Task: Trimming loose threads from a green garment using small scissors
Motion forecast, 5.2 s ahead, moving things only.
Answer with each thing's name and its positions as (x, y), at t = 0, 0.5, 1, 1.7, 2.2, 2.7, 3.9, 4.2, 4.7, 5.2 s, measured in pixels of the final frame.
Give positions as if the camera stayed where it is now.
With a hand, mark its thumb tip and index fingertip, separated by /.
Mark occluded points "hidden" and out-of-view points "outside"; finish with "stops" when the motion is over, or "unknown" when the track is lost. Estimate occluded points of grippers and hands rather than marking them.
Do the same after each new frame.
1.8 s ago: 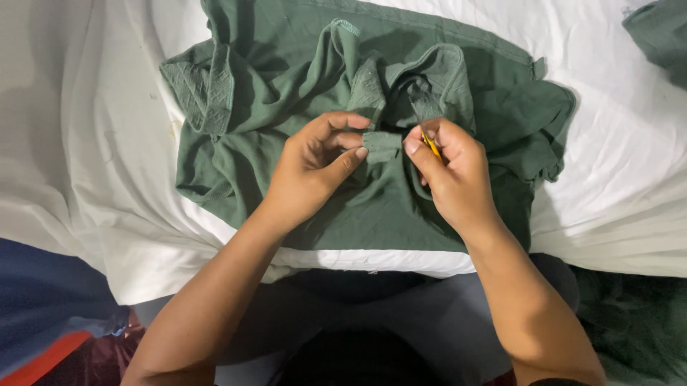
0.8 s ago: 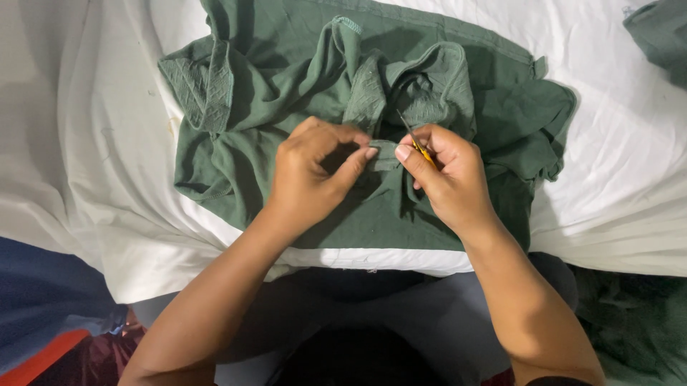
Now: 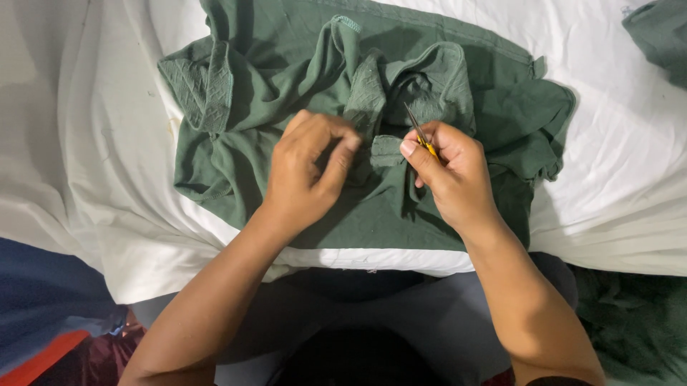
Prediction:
green shirt: (365, 131) (363, 129) (363, 130) (362, 127) (362, 136) (363, 135) (334, 119) (356, 123) (373, 122) (378, 120)
yellow-handled thread snips: (422, 137) (433, 141) (435, 159) (421, 134) (421, 130) (420, 131) (537, 96) (467, 102) (489, 109) (459, 144)
left hand: (355, 137)/(356, 142) (362, 151)/(361, 134) (359, 155)/(348, 121) (391, 227)/(386, 211) (458, 343)/outside (466, 300)/(467, 329) (369, 184)/(374, 128) (364, 172)/(359, 143) (383, 129)/(375, 110) (382, 134)/(373, 101)
right hand: (404, 144)/(403, 150) (408, 142)/(408, 142) (415, 156)/(406, 153) (407, 138)/(400, 145) (409, 139)/(398, 143) (408, 140)/(398, 145) (505, 92)/(512, 88) (436, 124)/(446, 102) (432, 124)/(439, 103) (420, 134)/(420, 134)

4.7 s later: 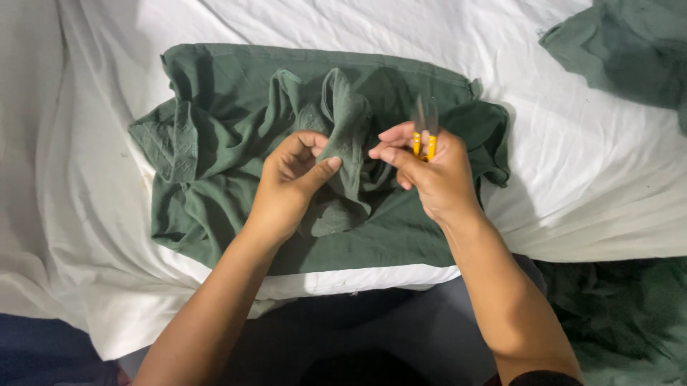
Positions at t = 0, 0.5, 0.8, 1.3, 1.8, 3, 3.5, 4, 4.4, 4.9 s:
yellow-handled thread snips: (425, 133) (403, 166) (393, 179) (363, 167) (353, 168) (355, 168) (354, 166) (393, 151) (391, 174) (383, 186)
left hand: (338, 160)/(329, 144) (335, 166)/(322, 138) (339, 178)/(345, 149) (326, 166)/(319, 142) (326, 166)/(321, 144) (330, 168)/(322, 145) (330, 168)/(320, 144) (334, 173)/(318, 134) (337, 180)/(324, 131) (324, 172)/(320, 132)
right hand: (379, 151)/(383, 132) (368, 162)/(368, 162) (366, 166)/(366, 167) (360, 177)/(360, 155) (355, 178)/(357, 155) (359, 176)/(359, 159) (361, 175)/(358, 159) (386, 165)/(384, 158) (365, 175)/(367, 164) (364, 197)/(360, 184)

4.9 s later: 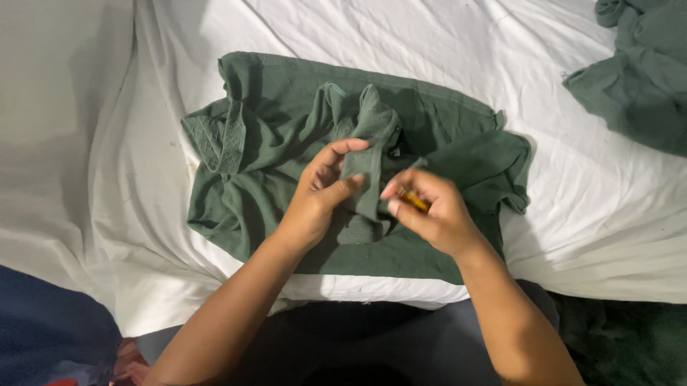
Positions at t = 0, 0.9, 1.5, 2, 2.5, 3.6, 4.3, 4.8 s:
yellow-handled thread snips: (411, 198) (418, 160) (412, 174) (424, 175) (406, 201) (421, 178) (427, 192) (429, 194)
left hand: (359, 179)/(360, 142) (374, 194)/(377, 163) (366, 170)/(362, 161) (367, 172)/(357, 158) (368, 176)/(365, 168) (357, 162)/(348, 154) (367, 174)/(358, 163) (379, 185)/(359, 165)
right hand: (392, 207)/(389, 194) (395, 169)/(401, 159) (388, 188)/(389, 165) (400, 180)/(400, 163) (383, 196)/(375, 185) (394, 178)/(399, 166) (401, 175)/(404, 176) (404, 181)/(408, 182)

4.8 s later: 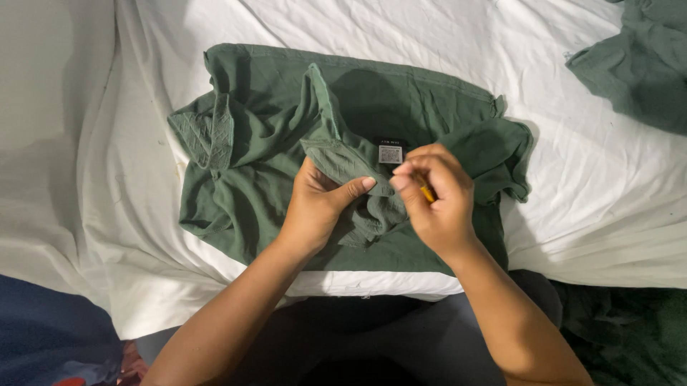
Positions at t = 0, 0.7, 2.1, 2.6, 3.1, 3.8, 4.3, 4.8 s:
green shirt: (350, 157) (350, 156) (355, 163) (355, 164) (355, 162) (354, 163) (365, 150) (350, 159)
yellow-handled thread snips: (423, 187) (402, 191) (524, 120) (444, 143) (436, 146) (497, 125) (578, 113) (466, 136)
left hand: (373, 179)/(352, 158) (374, 181)/(358, 162) (223, 132)/(209, 102) (346, 190)/(347, 173) (337, 184)/(348, 164) (310, 149)/(322, 129) (276, 127)/(279, 125) (312, 180)/(290, 140)
right hand: (397, 173)/(401, 175) (388, 175)/(387, 173) (499, 128)/(496, 124) (451, 149)/(444, 145) (439, 158)/(436, 126) (473, 135)/(492, 114) (536, 105)/(578, 90) (441, 148)/(447, 141)

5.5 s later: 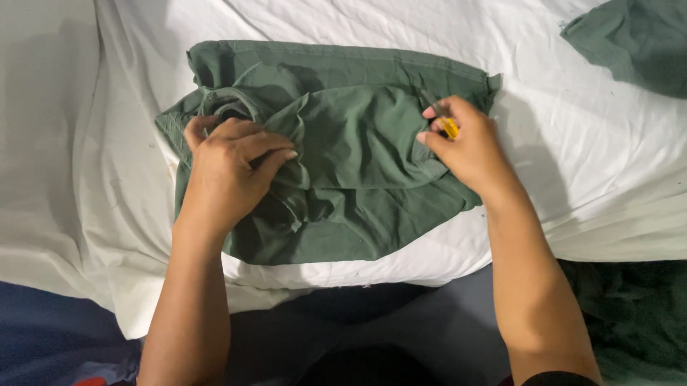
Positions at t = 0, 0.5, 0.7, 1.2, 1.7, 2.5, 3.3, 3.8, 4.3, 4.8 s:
yellow-handled thread snips: (443, 118) (465, 106) (472, 105) (522, 96) (470, 168) (461, 118) (484, 106) (476, 109) stops
left hand: (290, 152)/(289, 151) (283, 143)/(287, 143) (307, 167)/(297, 144) (267, 131)/(266, 132) (271, 169)/(278, 171) (353, 197)/(353, 189) (361, 187)/(357, 188) (294, 142)/(290, 121) (309, 139)/(302, 121) (271, 140)/(264, 104)
right hand: (422, 135)/(428, 122) (449, 121)/(447, 107) (456, 119)/(455, 105) (477, 106)/(480, 87) (443, 198)/(423, 164) (447, 130)/(450, 132) (455, 124)/(446, 112) (434, 113)/(435, 109) (442, 114)/(445, 119) (443, 116)/(440, 113)

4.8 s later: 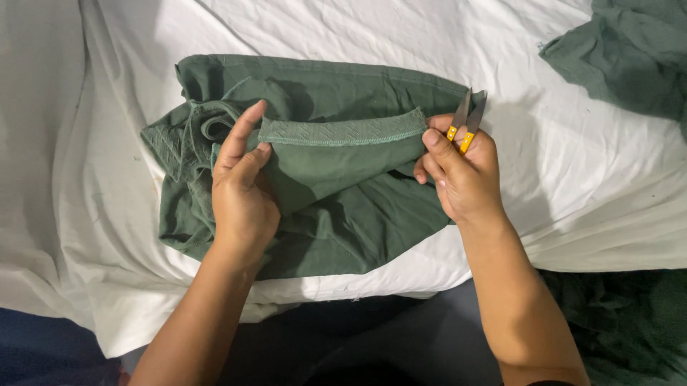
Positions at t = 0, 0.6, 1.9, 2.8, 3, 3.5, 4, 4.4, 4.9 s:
yellow-handled thread snips: (463, 129) (464, 131) (414, 183) (455, 140) (443, 170) (426, 167) (431, 152) (517, 111) (474, 129)
left hand: (260, 153)/(252, 117) (302, 154)/(282, 134) (355, 190)/(336, 154) (321, 204)/(319, 180) (325, 223)/(315, 211) (326, 254)/(329, 204) (298, 230)/(288, 156) (228, 156)/(242, 130) (288, 154)/(295, 158)
right hand: (428, 131)/(425, 128) (431, 131)/(428, 125) (382, 173)/(375, 171) (441, 166)/(431, 137) (430, 190)/(416, 172) (409, 185)/(399, 172) (414, 163)/(407, 156) (477, 110)/(478, 105) (433, 122)/(438, 117)

